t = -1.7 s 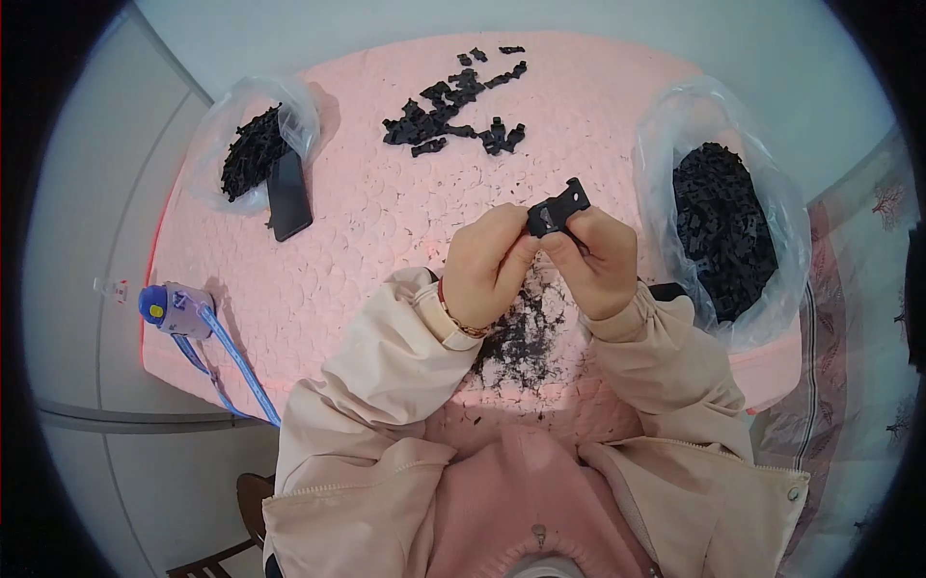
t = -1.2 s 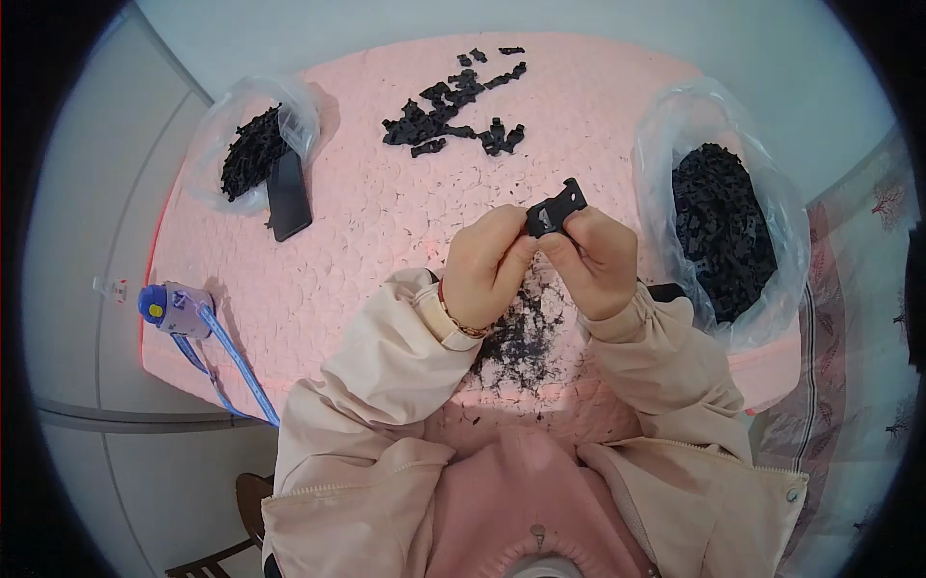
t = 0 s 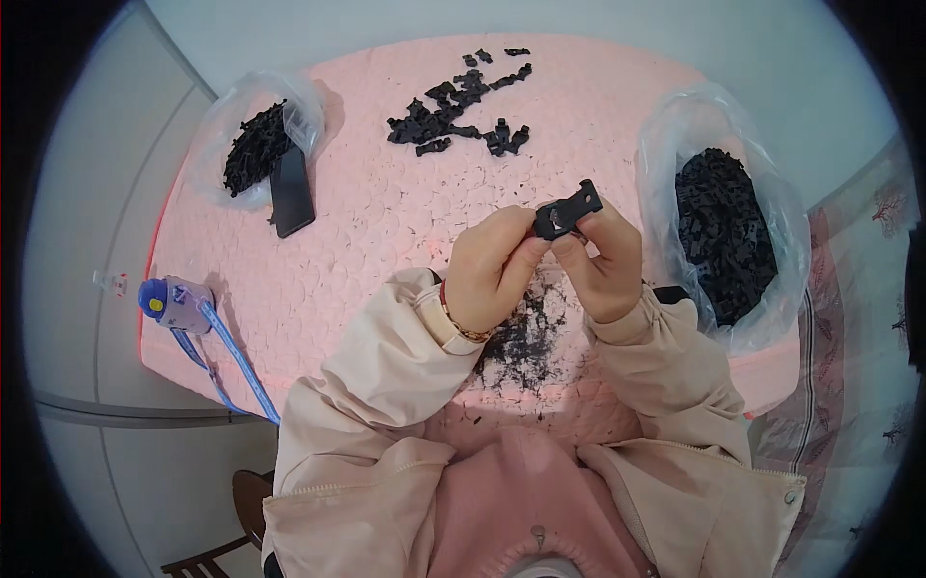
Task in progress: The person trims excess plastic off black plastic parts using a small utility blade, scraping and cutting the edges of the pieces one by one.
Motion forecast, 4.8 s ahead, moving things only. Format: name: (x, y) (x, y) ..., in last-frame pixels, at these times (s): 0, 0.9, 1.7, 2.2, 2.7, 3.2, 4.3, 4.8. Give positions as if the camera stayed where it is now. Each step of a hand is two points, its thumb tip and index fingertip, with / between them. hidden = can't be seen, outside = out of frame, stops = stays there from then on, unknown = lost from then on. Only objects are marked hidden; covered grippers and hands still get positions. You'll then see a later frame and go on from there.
right hand: (544, 239)/(554, 224) (552, 237)/(558, 219) (557, 227)/(547, 223) (559, 226)/(555, 222) (562, 224)/(552, 227) (557, 232)/(549, 228) (582, 213)/(577, 206) (563, 241)/(552, 225)

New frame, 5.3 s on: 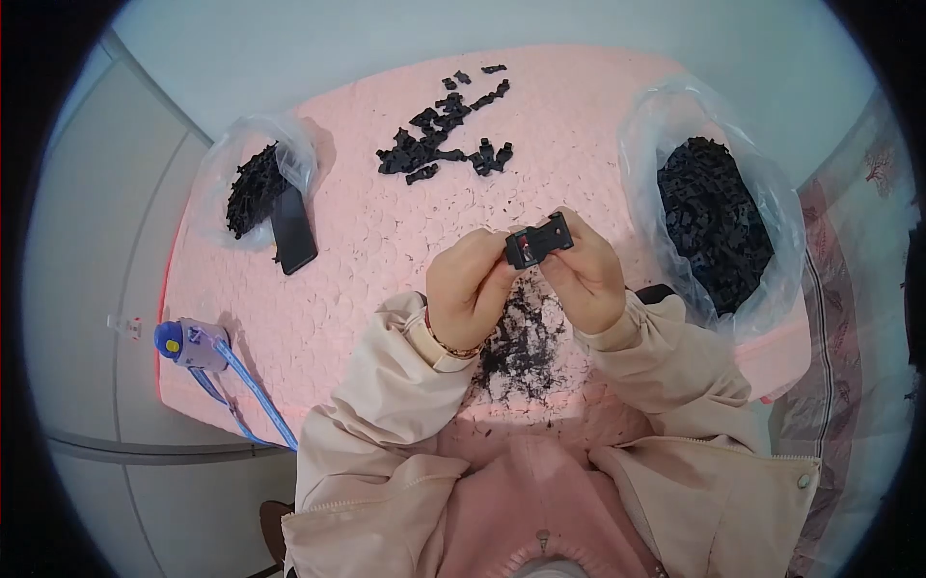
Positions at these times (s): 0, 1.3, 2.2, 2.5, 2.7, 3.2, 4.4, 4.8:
black slotted plastic part: (538, 241) (547, 248) (547, 246) (546, 237) (546, 236) (546, 231) (529, 211) (554, 220)
left hand: (516, 262)/(521, 234) (518, 268)/(523, 249) stops
right hand: (534, 259)/(525, 242) (541, 267)/(529, 250) (550, 254)/(526, 233) (542, 252)/(535, 236) (537, 256)/(532, 247) (543, 246)/(545, 240) (554, 222)/(542, 212) (567, 215)/(556, 203)

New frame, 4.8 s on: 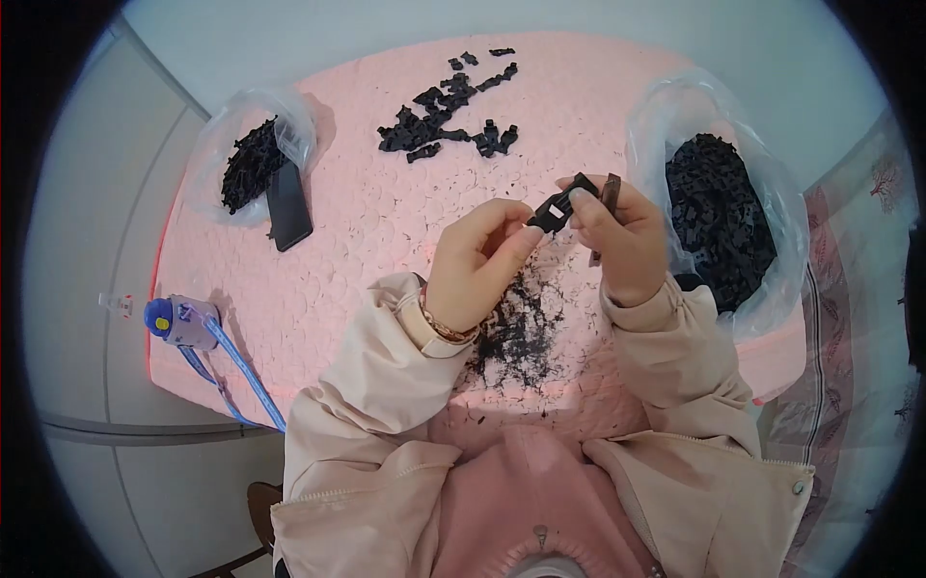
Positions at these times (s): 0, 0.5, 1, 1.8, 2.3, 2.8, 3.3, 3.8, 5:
black slotted plastic part: (563, 204) (519, 204) (512, 222) stops
small utility knife: (606, 212) (566, 198) (547, 198) (571, 231) (571, 232) (569, 233) (566, 238) stops
left hand: (534, 237)/(529, 224) (508, 210)/(514, 189) (497, 227)/(504, 215) stops
right hand: (577, 199)/(565, 186) (548, 207)/(537, 205) (554, 211)/(546, 189) (538, 219)/(530, 220) stops

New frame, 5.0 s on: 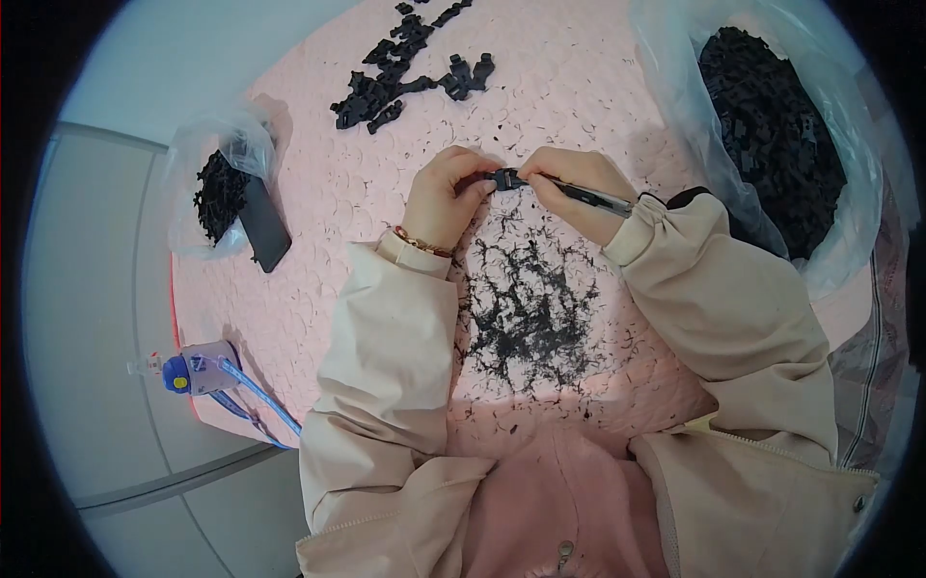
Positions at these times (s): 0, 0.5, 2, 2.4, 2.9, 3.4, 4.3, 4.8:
small utility knife: (580, 192) (579, 192) (579, 195) (588, 188) (584, 183) (584, 177) (595, 179) (592, 181)
left hand: (486, 189)/(493, 169) (485, 189)/(493, 170) (486, 187)/(495, 168) (486, 188)/(496, 169) (484, 185)/(493, 167) (488, 189)/(501, 161) (507, 196)/(487, 198) (499, 188)/(487, 198)
right hand: (537, 179)/(531, 178) (538, 183)/(531, 181) (537, 186)/(530, 184) (540, 181)/(530, 181) (542, 170)/(533, 166) (544, 162)/(531, 149) (542, 168)/(531, 155) (546, 173)/(534, 167)

